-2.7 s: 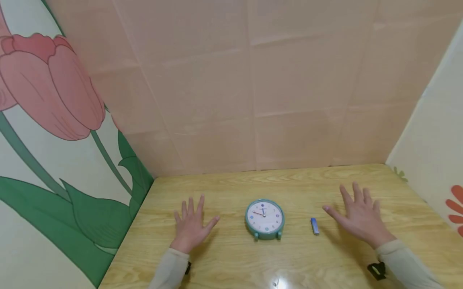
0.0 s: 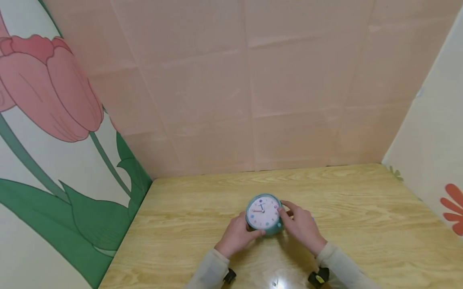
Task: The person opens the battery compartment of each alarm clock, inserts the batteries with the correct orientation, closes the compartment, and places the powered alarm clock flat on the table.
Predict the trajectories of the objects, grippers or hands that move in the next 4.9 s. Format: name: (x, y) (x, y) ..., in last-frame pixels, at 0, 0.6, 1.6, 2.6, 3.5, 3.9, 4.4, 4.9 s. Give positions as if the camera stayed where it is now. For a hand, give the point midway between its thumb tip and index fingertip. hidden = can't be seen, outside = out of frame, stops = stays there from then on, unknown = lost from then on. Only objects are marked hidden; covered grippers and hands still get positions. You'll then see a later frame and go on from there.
left hand: (268, 222) (267, 224) (267, 213) (271, 209) (272, 210) (271, 206) (265, 201) (261, 201)
right hand: (288, 205) (288, 207) (287, 204) (280, 205) (279, 209) (280, 211) (284, 215) (280, 218)

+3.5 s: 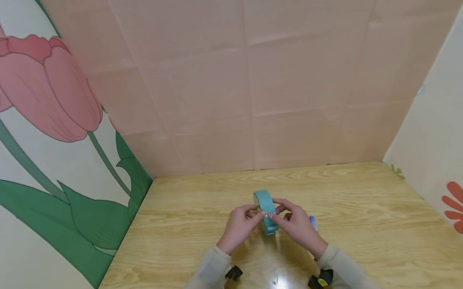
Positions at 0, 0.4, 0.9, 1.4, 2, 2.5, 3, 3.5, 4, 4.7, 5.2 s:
teal round alarm clock: (266, 211) (266, 211) (260, 212) (258, 211) (256, 211) (257, 211) (260, 211) (261, 212) (262, 217) (262, 220) (264, 222)
left hand: (272, 209) (270, 205) (264, 201) (261, 200) (257, 200) (256, 201) (255, 200) (255, 202) (254, 207) (254, 212) (256, 215)
right hand: (278, 208) (279, 210) (284, 214) (280, 217) (279, 220) (278, 220) (281, 219) (282, 219) (283, 223) (284, 226) (280, 219)

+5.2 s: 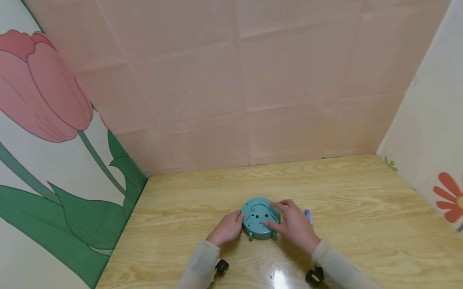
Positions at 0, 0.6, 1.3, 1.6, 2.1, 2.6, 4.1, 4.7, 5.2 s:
right hand: (276, 214) (270, 222) stops

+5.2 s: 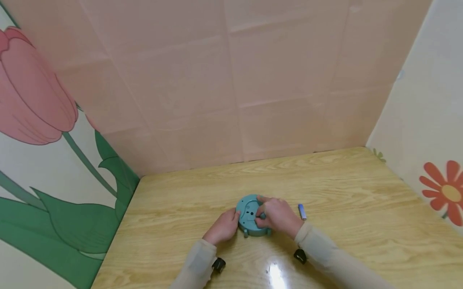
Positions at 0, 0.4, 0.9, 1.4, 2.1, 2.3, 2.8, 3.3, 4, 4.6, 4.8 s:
teal battery cover: (252, 220) (252, 220) (256, 217) (256, 214) (262, 205) (270, 201) (282, 200) stops
right hand: (265, 218) (265, 219) (264, 217) (264, 216) (271, 207) (279, 202) (288, 200) (290, 202) stops

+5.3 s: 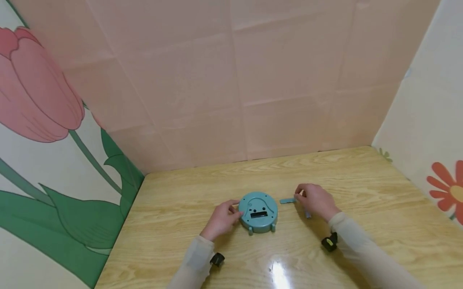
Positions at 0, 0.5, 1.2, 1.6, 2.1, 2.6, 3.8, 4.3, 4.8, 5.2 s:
blue AA battery: (307, 214) (307, 214) (302, 212) (300, 211) (294, 212) (293, 211) (271, 201) (263, 206) (260, 210) (260, 214)
right hand: (304, 197) (314, 204) (312, 208) (309, 213) (302, 214) (299, 212) (277, 203) (268, 208) (266, 212) (264, 216)

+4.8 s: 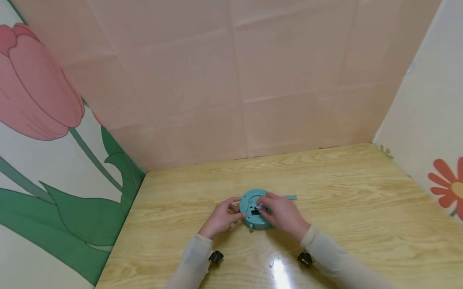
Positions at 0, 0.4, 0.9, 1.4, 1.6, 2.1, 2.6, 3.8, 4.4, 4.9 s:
right hand: (267, 210) (264, 213) (266, 205) (269, 200) (270, 201) stops

